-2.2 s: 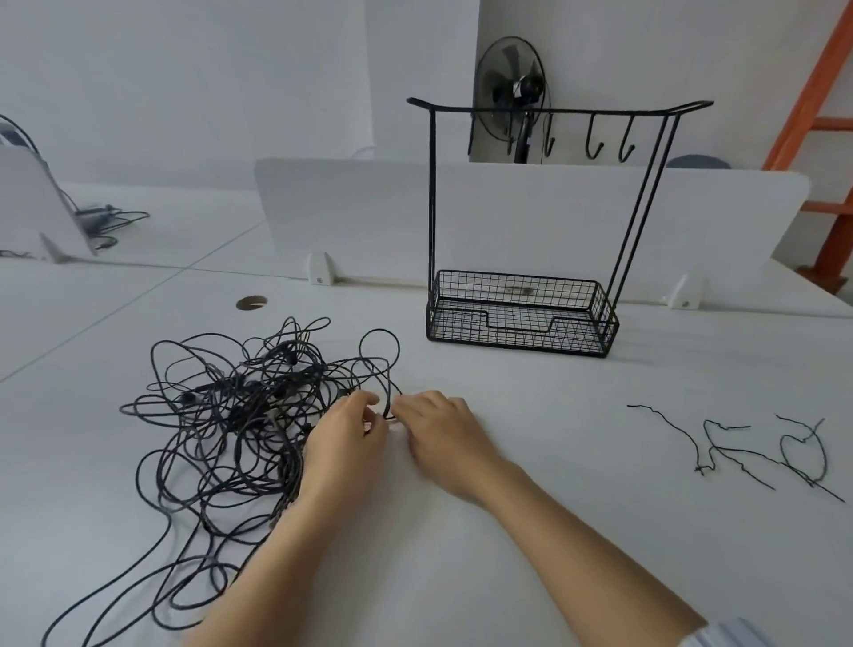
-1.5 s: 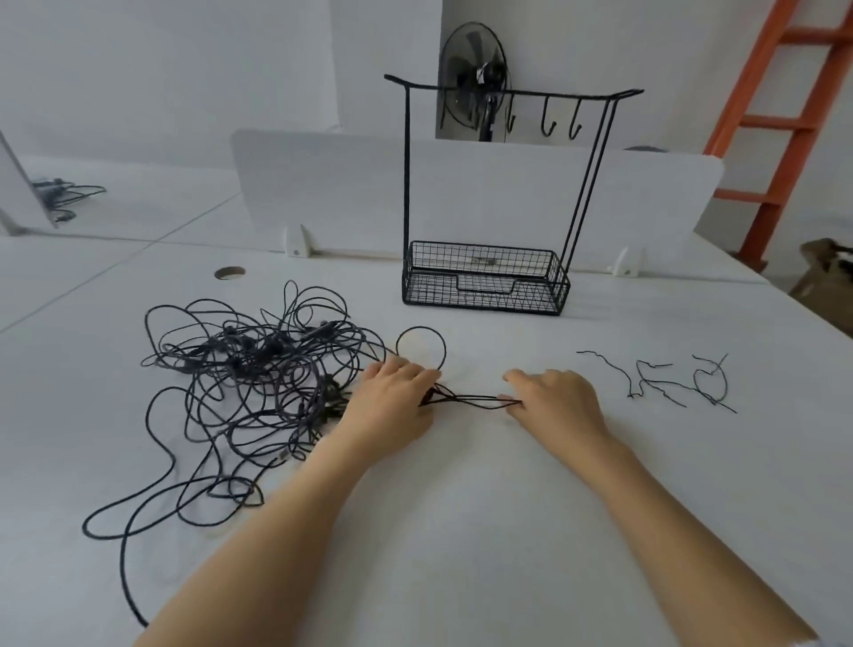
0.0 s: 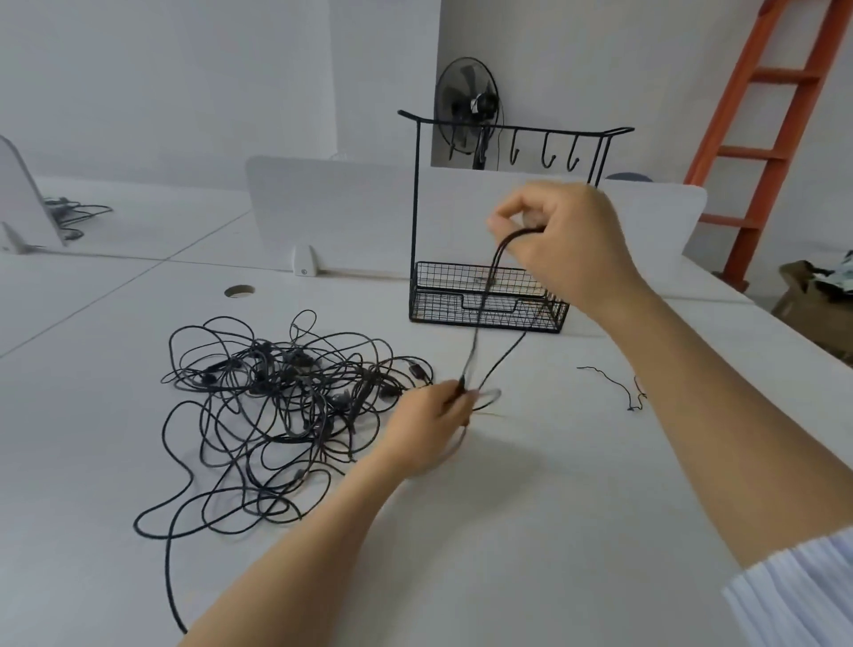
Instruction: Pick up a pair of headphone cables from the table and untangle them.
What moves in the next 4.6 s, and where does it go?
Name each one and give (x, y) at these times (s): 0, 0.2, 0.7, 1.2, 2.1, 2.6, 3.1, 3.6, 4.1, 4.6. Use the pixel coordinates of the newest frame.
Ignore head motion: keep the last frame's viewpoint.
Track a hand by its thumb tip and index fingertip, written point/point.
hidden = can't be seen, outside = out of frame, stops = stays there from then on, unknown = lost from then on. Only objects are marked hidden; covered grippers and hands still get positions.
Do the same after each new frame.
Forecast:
black wired earphones: (477, 334) (502, 281) (468, 316) (507, 376) (510, 331) (515, 319) (529, 292) (527, 370) (525, 321) (510, 379)
tangled pile of black cables: (283, 394) (274, 392) (256, 389) (275, 396) (273, 392) (273, 393) (246, 391) (272, 394) (271, 395) (262, 393)
left hand: (475, 388)/(465, 410) (426, 367)/(428, 381) (351, 339)/(363, 331) (487, 404)/(473, 368) (422, 345)/(418, 362) (431, 370)/(394, 399) (323, 345)/(327, 339) (412, 421)/(463, 356) (411, 350)/(417, 392) (303, 325)/(386, 352)
right hand: (486, 219)/(485, 228) (623, 118)/(617, 127) (566, 286)/(579, 302) (529, 269)/(529, 309) (624, 251)/(600, 257) (660, 238)/(614, 231) (729, 207)/(710, 229) (619, 224)/(609, 253) (679, 221)/(621, 222) (631, 345)/(609, 353)

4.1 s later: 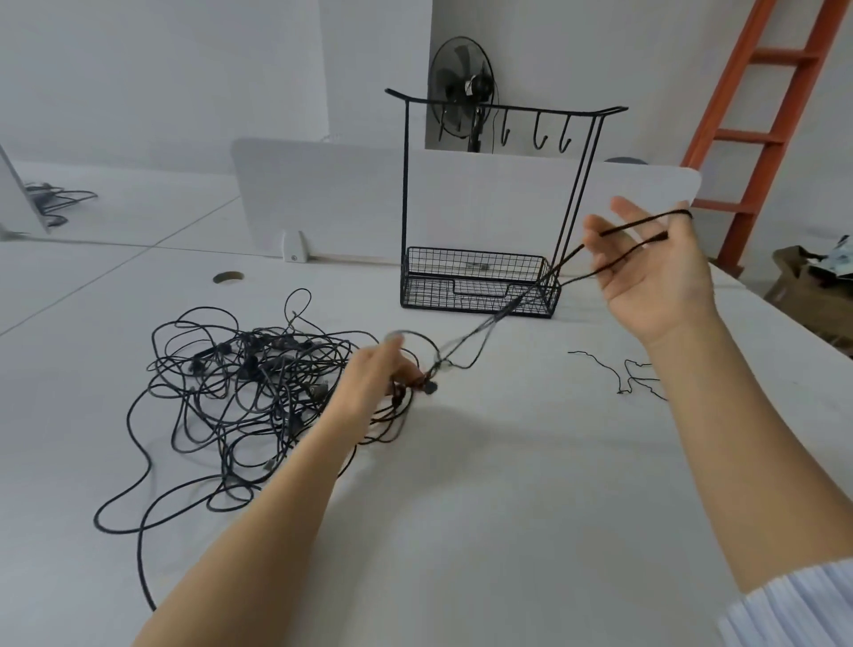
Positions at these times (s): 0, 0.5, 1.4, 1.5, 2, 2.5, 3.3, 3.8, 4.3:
black wired earphones: (513, 304) (500, 363) (460, 388) (458, 392) (472, 357) (518, 377) (553, 422) (490, 434) (563, 420)
left hand: (400, 335)/(405, 376) (289, 310)/(374, 336) (403, 367)/(404, 360) (427, 377)/(410, 357) (382, 344)/(391, 336) (414, 379)/(422, 378) (439, 354)/(433, 349) (382, 379)/(407, 382) (407, 363)/(405, 377)
right hand: (669, 201)/(611, 202) (621, 329)/(599, 337) (470, 388)/(462, 341) (477, 397)/(474, 350) (544, 357)/(541, 357) (582, 336)/(578, 341) (604, 329)/(598, 344) (494, 429)/(458, 409) (482, 382)/(473, 396)

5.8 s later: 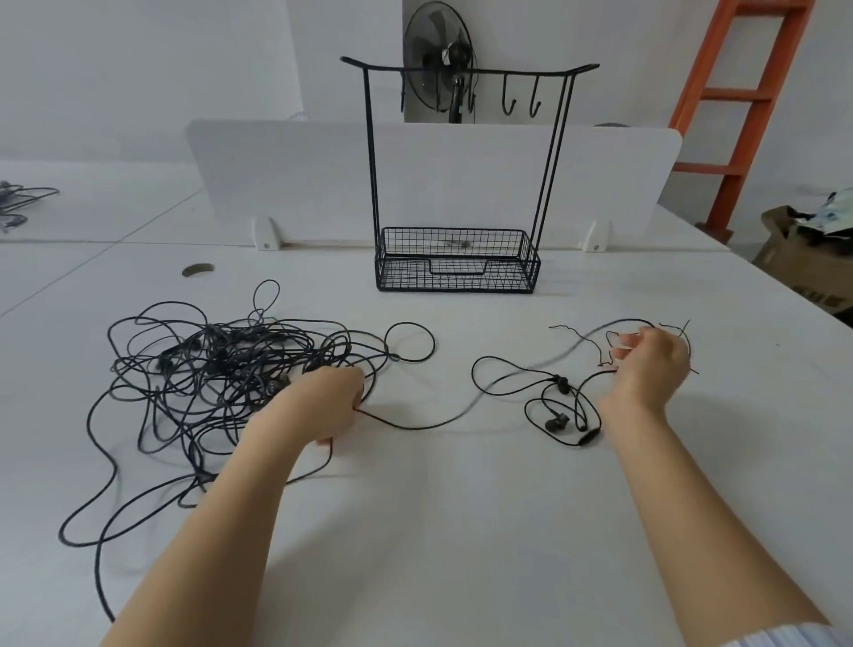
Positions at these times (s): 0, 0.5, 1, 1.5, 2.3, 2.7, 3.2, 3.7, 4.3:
black wired earphones: (549, 394) (535, 397) (541, 391) (508, 385) (513, 387) (523, 385) (524, 374) (520, 375) (483, 374)
left hand: (346, 406)/(357, 401) (415, 423)/(424, 418) (414, 404)/(432, 383) (438, 382)/(453, 393) (406, 337)/(415, 350) (406, 341)/(420, 355) (429, 361)/(431, 366) (392, 330)/(430, 346) (469, 398)/(419, 397)
right hand: (643, 333)/(638, 325) (426, 424)/(407, 363) (612, 310)/(586, 295) (446, 428)/(454, 435) (510, 337)/(497, 348) (556, 345)/(534, 319) (438, 399)/(431, 393) (443, 389)/(441, 400) (491, 354)/(486, 359)

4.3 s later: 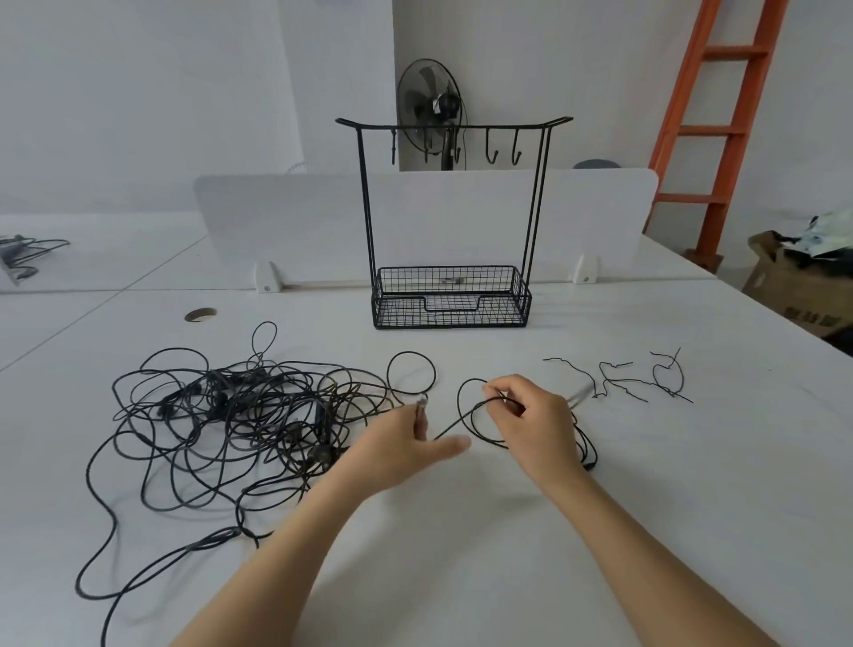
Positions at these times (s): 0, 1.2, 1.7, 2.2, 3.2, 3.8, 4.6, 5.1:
black wired earphones: (477, 411) (458, 418) (463, 416) (470, 413) (452, 425) (464, 425) (430, 392) (433, 411)
left hand: (464, 436)/(415, 437) (336, 361)/(340, 400) (391, 354)/(366, 392) (461, 415)/(415, 448) (371, 361)/(361, 402) (468, 438)/(409, 435) (377, 358)/(424, 360) (347, 358)/(336, 397)
right hand: (484, 391)/(479, 396) (461, 434)/(463, 442) (490, 423)/(484, 420) (491, 405)/(490, 408) (479, 408)/(478, 416) (497, 396)/(488, 406) (489, 408)/(485, 413) (474, 422)/(471, 427)

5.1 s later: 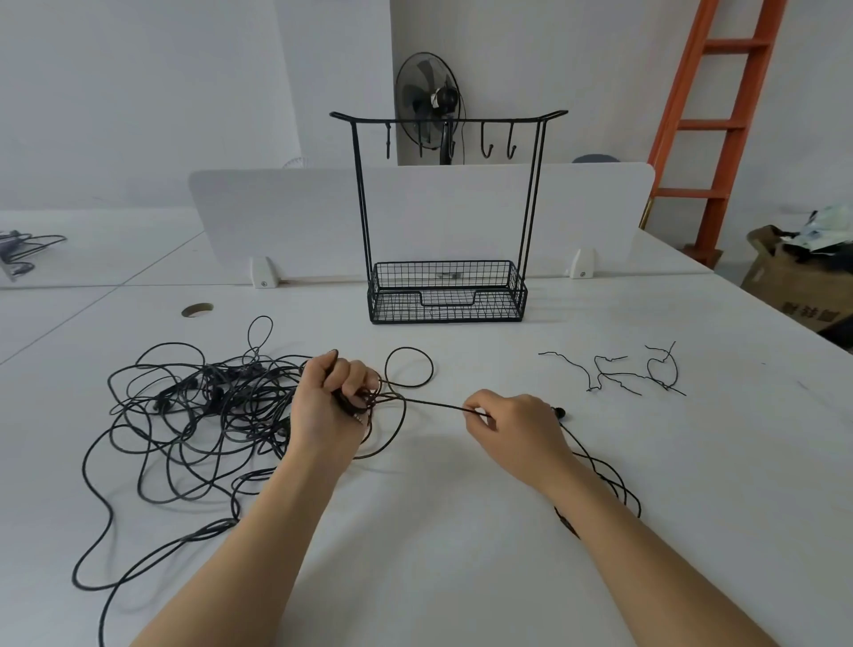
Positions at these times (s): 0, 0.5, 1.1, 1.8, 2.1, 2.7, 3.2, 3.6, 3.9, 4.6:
black wired earphones: (426, 404) (423, 405) (444, 424) (413, 397) (411, 403) (445, 425) (417, 411) (399, 410) (383, 423) (446, 437)
left hand: (342, 352)/(330, 391) (343, 343)/(323, 388) (460, 448)/(406, 450) (373, 347)/(425, 365) (343, 345)/(346, 397) (456, 441)/(412, 456) (426, 380)/(460, 380) (367, 352)/(371, 386) (365, 365)/(358, 388) (464, 447)/(420, 465)
right hand: (468, 415)/(466, 420) (472, 407)/(466, 410) (471, 387)/(474, 388) (448, 412)/(450, 426) (458, 406)/(462, 419) (460, 412)/(458, 413) (462, 398)/(465, 407) (445, 421)/(446, 430) (451, 428)/(454, 439) (463, 427)/(469, 433)

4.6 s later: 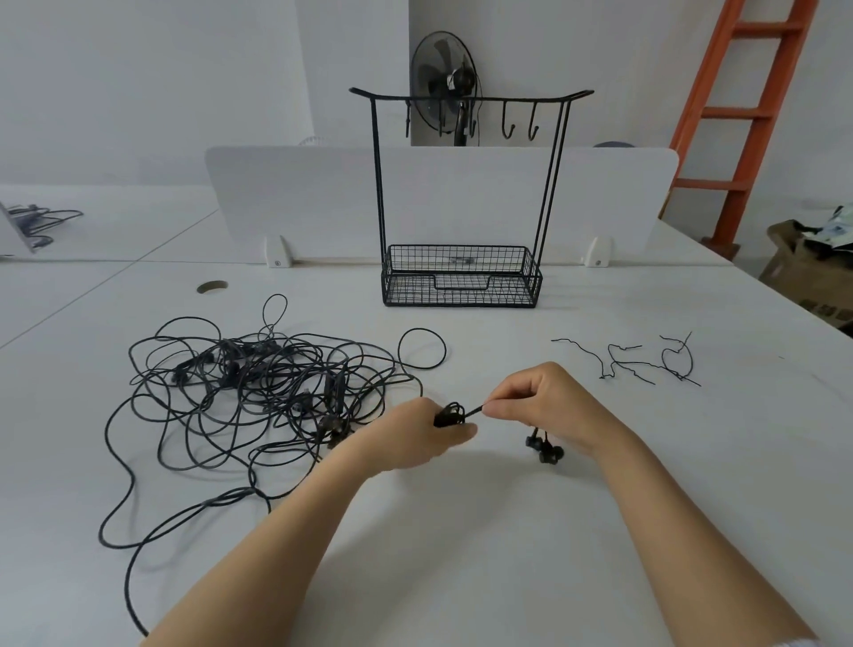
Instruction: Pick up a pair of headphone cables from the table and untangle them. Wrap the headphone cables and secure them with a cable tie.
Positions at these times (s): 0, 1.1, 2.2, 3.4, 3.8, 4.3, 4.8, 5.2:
black wired earphones: (460, 416) (423, 400) (435, 433) (440, 426) (464, 443) (485, 476) (479, 442) (483, 451)
thin black twist tie: (640, 364) (640, 364) (651, 362) (622, 321) (478, 346) (473, 366) (477, 346) (464, 361)
left hand: (477, 428)/(433, 443) (421, 344)/(465, 365) (465, 386)/(443, 417) (463, 376)/(443, 408) (498, 458)/(488, 431) (530, 472)/(503, 465) (509, 434)/(487, 450) (516, 460)/(488, 462)
right hand: (477, 408)/(483, 413) (442, 408)/(446, 424) (605, 373)/(619, 388) (664, 347)/(658, 343) (490, 349)/(491, 355) (477, 360)/(482, 369) (506, 349)/(508, 355) (488, 354)/(492, 362)

